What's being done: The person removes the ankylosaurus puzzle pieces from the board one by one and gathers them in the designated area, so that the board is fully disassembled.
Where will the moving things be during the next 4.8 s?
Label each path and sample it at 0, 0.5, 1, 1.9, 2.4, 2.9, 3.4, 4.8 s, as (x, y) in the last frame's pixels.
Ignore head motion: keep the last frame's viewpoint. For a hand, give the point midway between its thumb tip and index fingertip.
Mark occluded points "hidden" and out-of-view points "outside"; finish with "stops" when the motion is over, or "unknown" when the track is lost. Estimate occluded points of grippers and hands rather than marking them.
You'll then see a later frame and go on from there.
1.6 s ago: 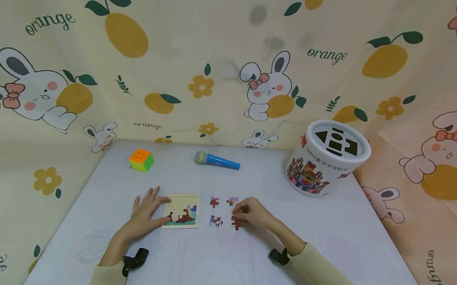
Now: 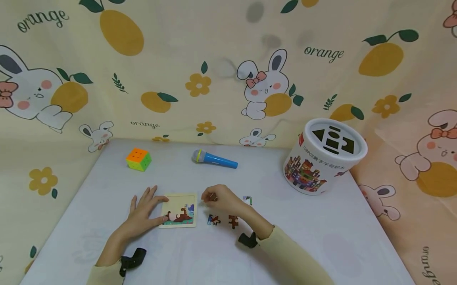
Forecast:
right hand: (208, 202) (193, 203) (188, 201) (190, 204) (186, 213) (188, 211) (190, 205) (189, 207)

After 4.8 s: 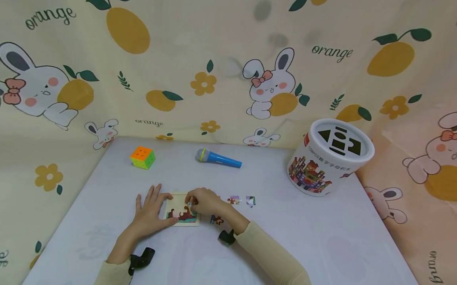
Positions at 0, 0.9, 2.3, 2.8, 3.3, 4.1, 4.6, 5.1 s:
blue, purple and orange puzzle piece: (191, 207) (192, 209) (212, 199) (241, 212) (253, 222) stops
left hand: (180, 209) (192, 209) (192, 210) (189, 210) (175, 212) stops
right hand: (193, 206) (196, 204) (218, 194) (247, 208) (258, 217) (259, 215) (216, 206) (172, 215)

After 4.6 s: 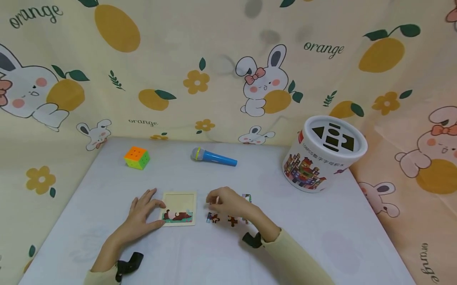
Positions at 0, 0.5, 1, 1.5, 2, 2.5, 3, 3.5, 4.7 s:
teal corner puzzle piece with brown tail: (166, 216) (165, 216) (165, 216) (165, 217) (167, 217) (184, 218) (209, 238) stops
right hand: (211, 205) (167, 215) (168, 216) (169, 215) (172, 215) (190, 213) (212, 231) (215, 232) (216, 230)

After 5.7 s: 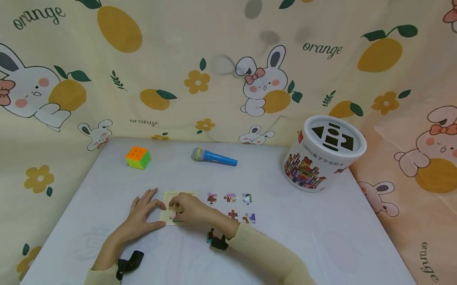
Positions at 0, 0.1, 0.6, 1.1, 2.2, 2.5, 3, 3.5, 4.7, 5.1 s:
brown and teal edge puzzle piece: (176, 218) (176, 218) (176, 218) (177, 218) (176, 216) (176, 216) (178, 217) (181, 204) (230, 232) (231, 234)
right hand: (176, 213) (176, 213) (177, 211) (179, 212) (179, 217) (178, 217) (179, 215) (183, 200) (236, 229) (236, 231)

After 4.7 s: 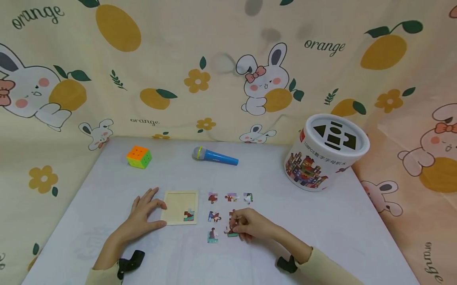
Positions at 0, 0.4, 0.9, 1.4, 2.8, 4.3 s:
right hand: (237, 229) (237, 231) (239, 231) (228, 214) (192, 209) unknown

